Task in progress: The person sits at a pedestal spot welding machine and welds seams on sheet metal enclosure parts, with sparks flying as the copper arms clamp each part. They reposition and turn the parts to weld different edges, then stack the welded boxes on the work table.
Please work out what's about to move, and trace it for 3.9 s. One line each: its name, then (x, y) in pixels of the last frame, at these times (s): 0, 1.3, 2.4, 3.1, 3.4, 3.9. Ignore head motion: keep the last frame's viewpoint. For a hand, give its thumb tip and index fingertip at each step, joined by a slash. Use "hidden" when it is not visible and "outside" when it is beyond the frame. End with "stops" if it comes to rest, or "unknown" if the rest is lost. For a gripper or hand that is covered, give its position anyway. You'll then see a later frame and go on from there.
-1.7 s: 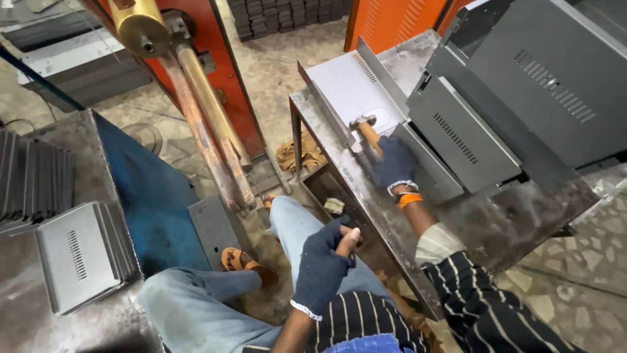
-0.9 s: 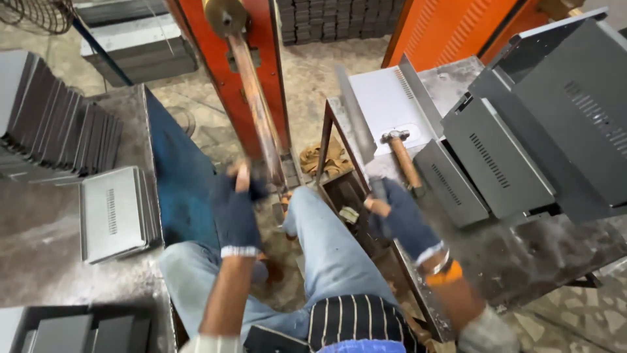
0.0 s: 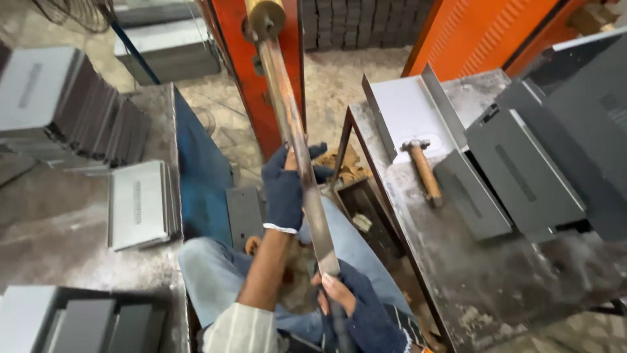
flat metal file with black handle: (321, 240) (305, 193) (317, 221) (377, 183) (402, 148) (383, 146)
left hand: (294, 150)/(304, 137) (272, 87)/(286, 84) (282, 128)/(295, 119) (260, 171)/(265, 171) (310, 198)/(317, 203) (310, 206)/(317, 207)
right hand: (328, 274)/(316, 276) (309, 215)/(297, 221) (321, 248)/(309, 253) (378, 210)/(369, 218) (400, 181)/(409, 185) (387, 175)/(392, 159)

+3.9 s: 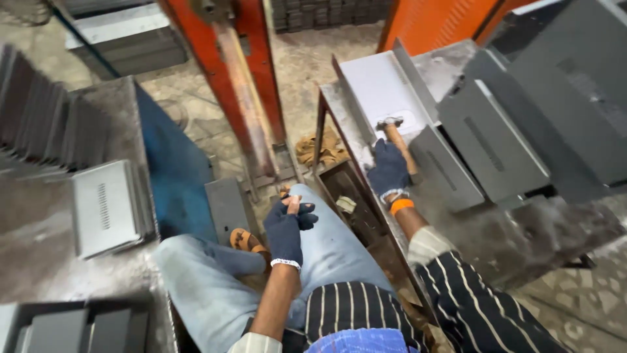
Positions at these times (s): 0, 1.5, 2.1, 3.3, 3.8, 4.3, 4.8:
flat metal file with black handle: (364, 132) (369, 175) stops
large grey folded sheet metal enclosure body: hidden outside (141, 155) (329, 136) (328, 140) (321, 136) (319, 134)
small grey vented side panel: (104, 207) (104, 207) (104, 207) (104, 207) (126, 182) (224, 211) (243, 203)
left hand: (293, 199)/(301, 199) (87, 335)/(4, 297) (242, 262)/(225, 239) (228, 191)/(242, 202) (159, 195)/(149, 189) (233, 229)/(251, 223) (240, 211)/(271, 208)
right hand: (370, 162)/(374, 145) (88, 336)/outside (218, 209)/(341, 99) (321, 227)/(319, 203) (327, 219)/(325, 202) (318, 223)/(317, 201) (322, 214)/(318, 199)

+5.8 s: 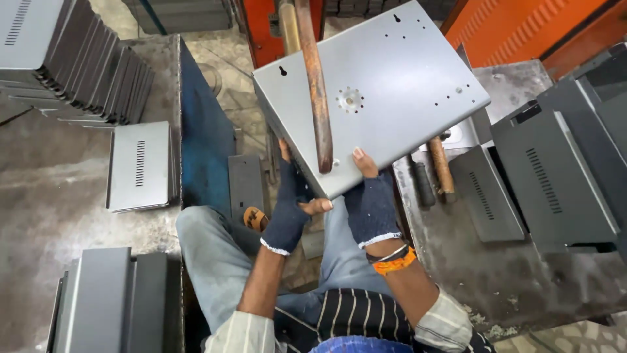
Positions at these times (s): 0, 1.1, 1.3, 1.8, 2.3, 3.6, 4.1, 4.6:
large grey folded sheet metal enclosure body: (370, 98) (371, 84) (370, 103) (352, 117) (372, 102) (370, 88) (371, 93) (327, 94)
small grey vented side panel: (286, 139) (281, 127) (295, 173) (344, 205) (361, 191) (377, 177) (375, 180) hidden
left hand: (334, 206)/(279, 140) (326, 196)/(280, 131) (296, 174)/(258, 135) (269, 181)/(271, 147) (287, 162)/(300, 148) (325, 173)/(303, 142) (318, 179)/(283, 142) (273, 186)/(256, 160)
right hand: (360, 157)/(355, 147) (351, 170)/(353, 149) (367, 183)/(367, 165) (407, 153)/(394, 147) (426, 141)/(411, 132) (433, 120)/(412, 113) (430, 123)/(405, 119) (386, 129)/(371, 124)

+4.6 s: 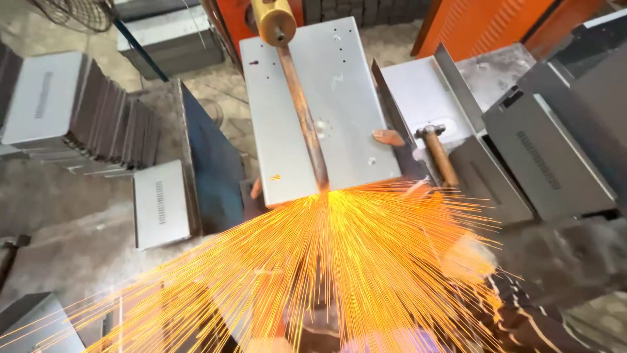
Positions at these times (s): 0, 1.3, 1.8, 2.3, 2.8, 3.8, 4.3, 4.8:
large grey folded sheet metal enclosure body: (318, 113) (353, 119) (363, 185) (402, 140) (404, 140) (393, 135) (395, 130) (404, 183)
small grey vented side panel: hidden (350, 199) (302, 189) (317, 188) (320, 188) (310, 180) (314, 181) (315, 235)
left hand: (281, 207)/(261, 185) (306, 193)/(279, 179) (308, 164)/(272, 141) (323, 191)/(302, 149) (327, 189)/(305, 153) (318, 180)/(299, 144) (268, 168)/(302, 147) (246, 215)/(279, 187)
right hand: (380, 137)/(366, 133) (402, 153)/(378, 147) (340, 147)/(340, 127) (342, 134)/(365, 145) (345, 132)/(368, 140) (336, 127)/(358, 137) (338, 122)/(359, 130) (343, 176)/(373, 185)

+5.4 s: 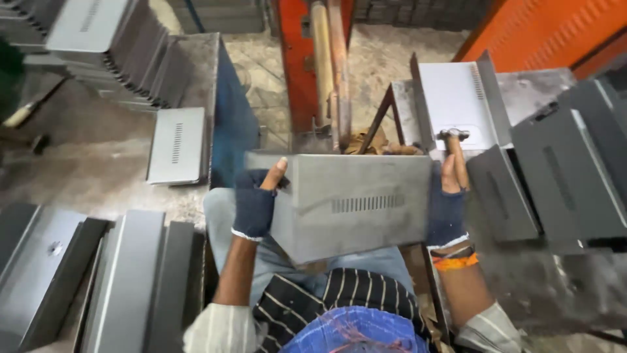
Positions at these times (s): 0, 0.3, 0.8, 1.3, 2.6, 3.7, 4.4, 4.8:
large grey folded sheet metal enclosure body: (318, 191) (271, 122) (262, 99) (265, 92) (261, 93) (263, 94) (303, 225) (527, 304)
small grey vented side panel: (362, 204) (360, 157) (357, 140) (359, 143) (359, 138) (356, 133) (390, 198) outside
left hand: (279, 165)/(279, 190) (324, 115)/(306, 130) (307, 100)/(292, 114) (314, 108)/(298, 114) (313, 103)/(299, 111) (317, 108)/(309, 106) (339, 172)/(322, 187) (554, 302)/(508, 309)
right hand: (429, 158)/(407, 149) (360, 165)/(367, 129) (343, 159)/(356, 117) (342, 158)/(358, 121) (345, 160)/(368, 112) (359, 138)/(360, 119) (407, 197)/(383, 159) (540, 161)/(504, 172)

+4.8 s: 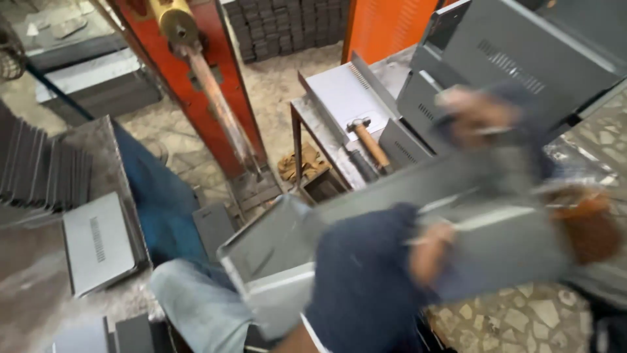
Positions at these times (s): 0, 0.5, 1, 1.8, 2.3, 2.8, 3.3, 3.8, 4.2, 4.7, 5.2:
large grey folded sheet metal enclosure body: (411, 230) outside outside outside outside outside hidden hidden hidden hidden hidden
stack of grey vented metal boxes: (490, 78) (490, 78) (490, 78) (509, 72) (524, 42) (541, 1) outside (378, 98) stops
left hand: (426, 220)/(411, 243) (473, 227)/(506, 182) (455, 157)/(451, 139) (445, 163)/(424, 143) (457, 147)/(437, 131) (442, 161)/(420, 150) (421, 134)/(404, 127) (402, 139)/(390, 131) (320, 175)/(318, 171) (133, 318)/(43, 335) outside/(66, 334)
right hand: (415, 122)/(398, 141) (497, 118)/(471, 125) (561, 154)/(535, 149) (437, 173)/(489, 172) (451, 153)/(505, 157) (452, 134)/(514, 136) (444, 117)/(502, 118) (433, 144)/(468, 145) (325, 188)/(326, 177) (201, 262)/(186, 246) (112, 327)/(45, 325)

